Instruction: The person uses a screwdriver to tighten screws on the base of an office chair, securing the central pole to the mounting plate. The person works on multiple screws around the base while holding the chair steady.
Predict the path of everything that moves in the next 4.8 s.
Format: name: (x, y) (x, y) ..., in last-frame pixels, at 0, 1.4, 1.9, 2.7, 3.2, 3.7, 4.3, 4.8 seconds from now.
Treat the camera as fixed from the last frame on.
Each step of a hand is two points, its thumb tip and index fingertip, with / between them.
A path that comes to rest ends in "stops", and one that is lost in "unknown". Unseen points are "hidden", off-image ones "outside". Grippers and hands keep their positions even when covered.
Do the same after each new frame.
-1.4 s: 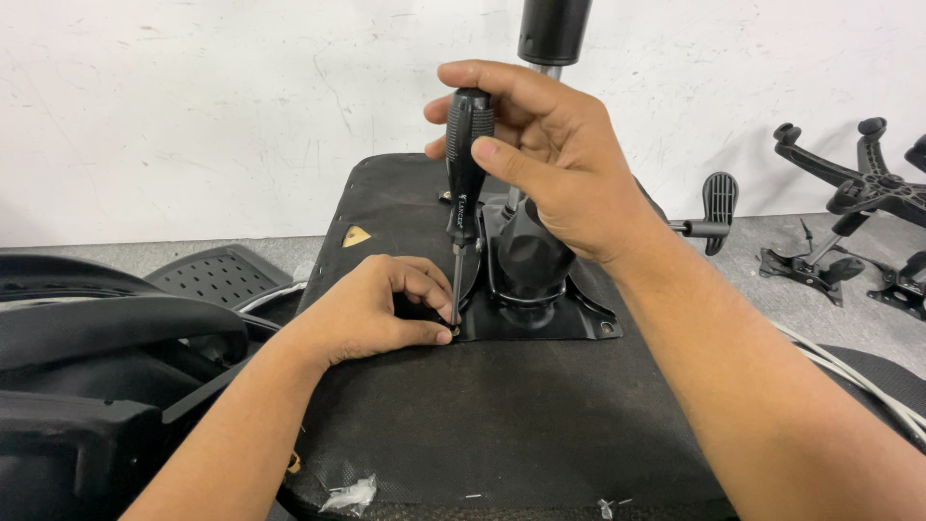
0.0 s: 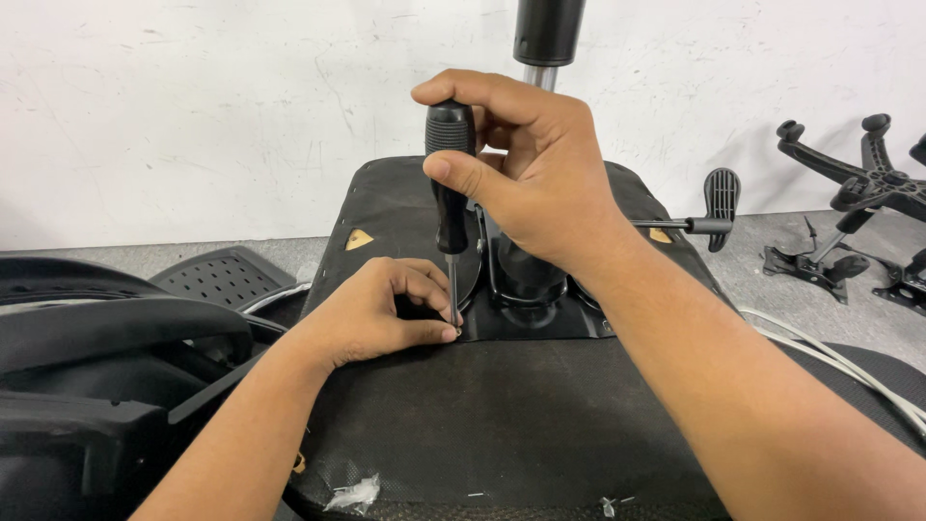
black-handled screwdriver: (450, 207) (466, 207) (617, 127) (637, 131) (621, 138) (604, 125) (586, 119) (584, 119)
left hand: (453, 340)/(452, 332) (454, 350)/(458, 330) (520, 322)/(497, 246) (594, 287)/(557, 213) (579, 298)/(547, 213) stops
right hand: (422, 170)/(425, 109) (449, 142)/(442, 89) (691, 51)/(712, 28) (664, 88)/(699, 61) (643, 98)/(670, 74) (632, 75)/(633, 41) (587, 73)/(597, 37) (594, 71)/(599, 32)

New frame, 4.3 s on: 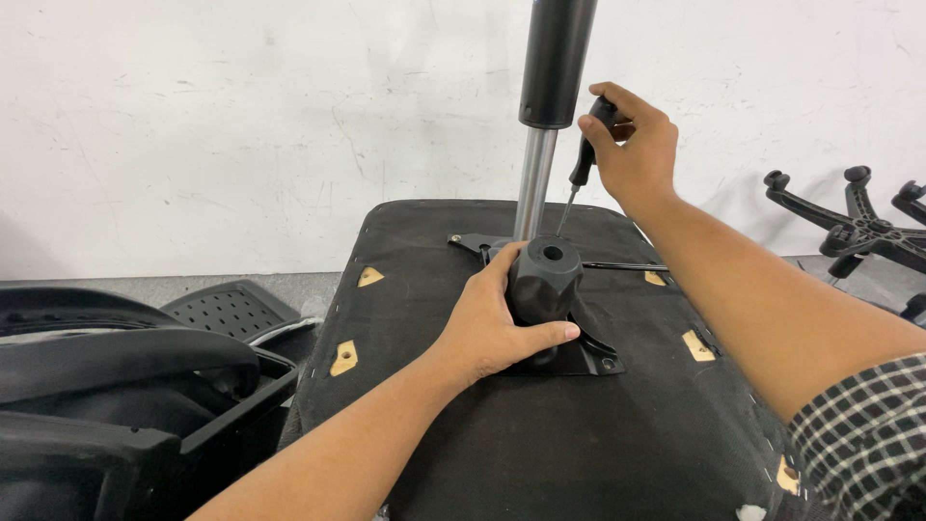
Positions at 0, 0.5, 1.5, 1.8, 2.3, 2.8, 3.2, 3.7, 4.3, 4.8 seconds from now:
right hand: (584, 123)/(593, 91) (590, 121)/(595, 87) (589, 118)/(586, 87) (584, 119)/(582, 91) (580, 122)/(584, 96) (585, 117)/(588, 114) (572, 120)/(599, 118) (578, 112)/(606, 116) (597, 123)/(604, 120) (578, 131)/(584, 132)

